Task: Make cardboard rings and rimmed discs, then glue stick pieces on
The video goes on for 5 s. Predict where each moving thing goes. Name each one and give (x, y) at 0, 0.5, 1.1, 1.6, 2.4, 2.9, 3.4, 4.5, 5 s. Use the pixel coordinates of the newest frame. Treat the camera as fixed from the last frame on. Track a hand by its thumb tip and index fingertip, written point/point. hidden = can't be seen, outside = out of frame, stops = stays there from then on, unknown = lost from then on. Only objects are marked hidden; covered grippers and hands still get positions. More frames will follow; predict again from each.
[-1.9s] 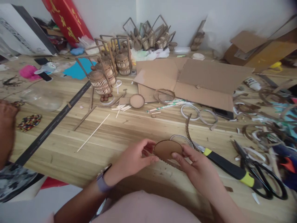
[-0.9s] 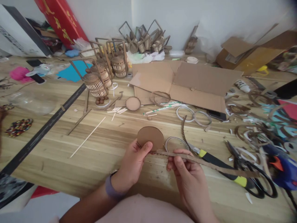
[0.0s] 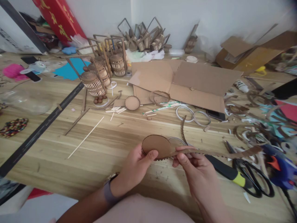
brown cardboard disc: (156, 146) (161, 151) (157, 147) (157, 149) (161, 152) (158, 157) (155, 156) (158, 162) (159, 164)
serrated cardboard strip: (195, 151) (188, 152) (178, 160) (177, 159) (173, 162) (169, 166) (166, 166) (167, 172) (166, 174)
left hand: (159, 150)/(161, 145) (163, 154)/(166, 148) (164, 153)/(165, 151) (162, 153)/(166, 148) (164, 159)/(164, 149) (161, 157)/(157, 149) (157, 153)/(153, 149) (160, 159)/(157, 152) (163, 162)/(162, 156)
right hand: (177, 151)/(174, 150) (175, 155)/(175, 157) (163, 160)/(162, 174) (169, 160)/(168, 160) (172, 161)/(173, 170) (173, 162)/(176, 173) (176, 160)/(172, 160) (173, 163)/(175, 173) (170, 166)/(171, 174)

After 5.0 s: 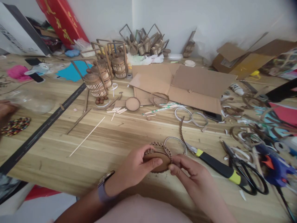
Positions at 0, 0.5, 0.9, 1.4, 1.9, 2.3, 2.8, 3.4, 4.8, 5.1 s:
brown cardboard disc: (158, 161) (159, 166) (159, 167) (159, 165) (160, 171) (160, 173) (158, 172) (155, 170) (156, 166) (156, 167)
serrated cardboard strip: (165, 171) (164, 176) (163, 178) (162, 177) (162, 181) (162, 182) (159, 186) (153, 182) (155, 178) (161, 153)
black scissors: (240, 167) (240, 167) (240, 167) (240, 167) (240, 167) (240, 167) (240, 167) (240, 167) (231, 179) (190, 177)
left hand: (162, 159)/(161, 154) (164, 164)/(168, 158) (163, 165)/(161, 162) (159, 155)/(159, 159) (161, 161)/(156, 169) (161, 162)/(156, 170) (156, 157)/(158, 158) (156, 154)/(168, 153) (161, 150)/(165, 152) (159, 153)/(165, 153)
right hand: (169, 163)/(169, 171) (170, 162)/(165, 160) (169, 163)/(165, 164) (171, 163)/(168, 161) (168, 160)/(165, 161) (167, 162)/(164, 163) (168, 162)/(168, 161) (171, 161)/(164, 158) (209, 181)/(208, 163) (181, 186)/(179, 163)

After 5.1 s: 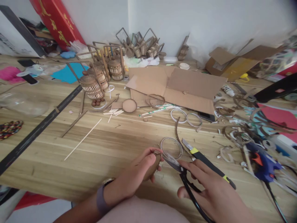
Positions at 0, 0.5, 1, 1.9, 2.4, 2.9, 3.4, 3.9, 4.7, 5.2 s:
brown cardboard disc: (153, 167) (153, 168) (153, 168) (154, 166) (155, 168) (155, 173) (156, 173) (156, 171) (154, 174) (160, 179)
serrated cardboard strip: (157, 154) (157, 155) (157, 157) (158, 159) (159, 161) (159, 161) (161, 161) (162, 162) (159, 165) (163, 172)
black scissors: (185, 175) (185, 178) (185, 178) (187, 175) (191, 178) (197, 180) (195, 181) (194, 183) (225, 167) (230, 175)
left hand: (155, 153)/(161, 154) (156, 156)/(162, 156) (158, 158)/(162, 156) (159, 161)/(164, 159) (159, 161)/(164, 159) (157, 159)/(167, 161) (160, 161)/(166, 160) (160, 163)/(166, 161) (154, 165)/(164, 161) (162, 172)/(172, 172)
right hand: (177, 186)/(175, 162) (176, 186)/(172, 165) (178, 186)/(171, 167) (179, 186)/(172, 171) (181, 193)/(172, 167) (187, 199)/(174, 165) (186, 201)/(172, 164) (187, 199)/(175, 169) (223, 169)/(221, 160) (178, 173)/(168, 164)

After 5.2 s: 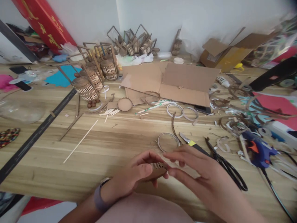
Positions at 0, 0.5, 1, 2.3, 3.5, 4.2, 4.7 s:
brown cardboard disc: (154, 173) (153, 171) (147, 166) (151, 161) (132, 139) stops
serrated cardboard strip: (157, 166) (157, 169) (152, 152) (151, 176) (140, 136) (135, 131) (135, 131)
left hand: (155, 166)/(167, 165) (155, 169)/(161, 168) (147, 149)/(158, 154) (157, 177)/(152, 141) (145, 153)/(146, 143) (145, 154)/(148, 147) (145, 156)/(148, 148)
right hand: (172, 166)/(163, 159) (159, 171)/(158, 180) (159, 161)/(149, 152) (160, 155)/(161, 168) (213, 136)/(213, 140) (224, 140)/(225, 143) (221, 143)/(218, 146)

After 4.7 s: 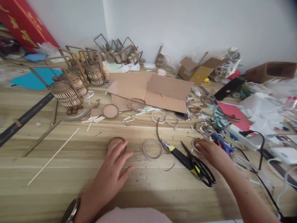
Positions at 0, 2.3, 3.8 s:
serrated cardboard strip: (120, 138) (125, 146) (129, 145)
left hand: (130, 164)/(133, 155) (122, 154)/(120, 137) (123, 154)/(122, 135)

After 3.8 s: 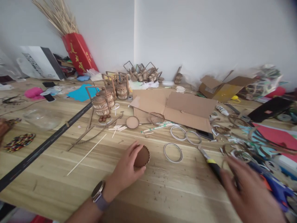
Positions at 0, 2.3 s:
brown cardboard disc: (142, 157) (137, 151)
serrated cardboard strip: (148, 157) (146, 151)
left hand: (142, 165)/(143, 146) (132, 129)/(134, 118)

